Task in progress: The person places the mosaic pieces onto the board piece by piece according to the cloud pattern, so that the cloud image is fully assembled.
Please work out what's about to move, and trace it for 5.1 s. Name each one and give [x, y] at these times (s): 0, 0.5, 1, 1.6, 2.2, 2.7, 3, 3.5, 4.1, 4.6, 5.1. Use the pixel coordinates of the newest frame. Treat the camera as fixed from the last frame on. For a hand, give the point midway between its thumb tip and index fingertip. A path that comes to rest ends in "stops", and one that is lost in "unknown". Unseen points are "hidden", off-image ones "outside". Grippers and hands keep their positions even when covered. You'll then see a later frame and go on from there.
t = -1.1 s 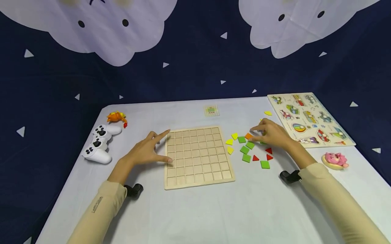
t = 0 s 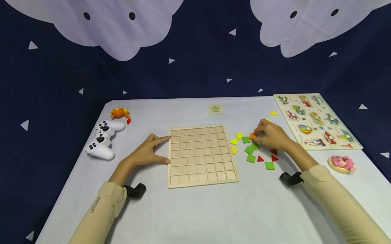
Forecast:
orange square mosaic tile: [252, 136] [242, 133] [223, 134] [207, 135] [199, 137] stops
right hand: [254, 139] [244, 135] [224, 136] [208, 137] [200, 138] [201, 139] [199, 140] [208, 131] [238, 136] [236, 144] [233, 139]

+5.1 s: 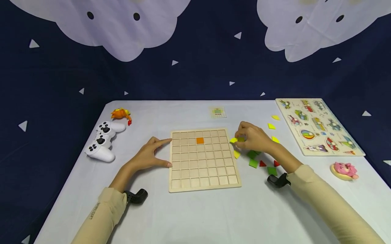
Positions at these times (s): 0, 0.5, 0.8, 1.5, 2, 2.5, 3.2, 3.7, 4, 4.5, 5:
yellow quarter-circle mosaic tile: [234, 140] [207, 139] [198, 139] [192, 142] stops
yellow quarter-circle mosaic tile: [236, 155] [236, 155] [236, 155] [236, 155] [236, 155] [236, 155] [237, 155] [238, 156] [239, 155] [231, 149] [211, 147]
right hand: [236, 143] [210, 140] [200, 141] [194, 143] [195, 140] [221, 145] [238, 155] [241, 157] [243, 156] [235, 152] [214, 148]

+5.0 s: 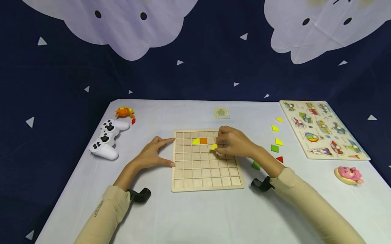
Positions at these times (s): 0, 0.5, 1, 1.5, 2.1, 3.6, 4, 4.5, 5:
yellow quarter-circle mosaic tile: [214, 147] [197, 146] [189, 147] stops
right hand: [217, 148] [200, 148] [193, 150] [190, 150] [190, 149] [275, 124] [281, 119] [282, 121] [285, 124]

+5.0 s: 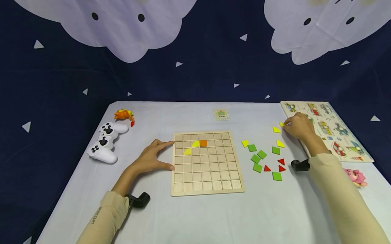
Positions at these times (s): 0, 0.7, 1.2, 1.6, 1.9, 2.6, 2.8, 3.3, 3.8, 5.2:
yellow quarter-circle mosaic tile: [282, 125] [282, 127] [268, 129] [245, 135] [233, 140] [214, 147] [209, 149] [200, 154] [188, 159] [188, 158]
right hand: [286, 126] [285, 130] [270, 131] [248, 138] [235, 144] [217, 150] [213, 153] [204, 158] [192, 161] [203, 152]

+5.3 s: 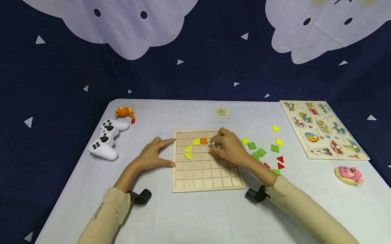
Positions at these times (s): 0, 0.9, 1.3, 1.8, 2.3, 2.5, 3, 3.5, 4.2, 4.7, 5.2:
yellow quarter-circle mosaic tile: [246, 141] [245, 140] [243, 139] [240, 138] [234, 136] [229, 137] [216, 139] [212, 139] stops
right hand: [210, 147] [248, 141] [247, 141] [243, 140] [235, 139] [229, 140] [217, 141] [213, 142] [211, 142] [240, 127] [271, 124]

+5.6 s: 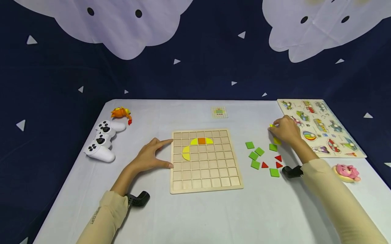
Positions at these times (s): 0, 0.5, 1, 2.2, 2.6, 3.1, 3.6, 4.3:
yellow quarter-circle mosaic tile: [272, 126] [272, 127] [268, 126] [229, 140] [225, 144] [219, 146] stops
right hand: [273, 127] [274, 128] [269, 129] [230, 142] [226, 146] [220, 148] [219, 149] [230, 142]

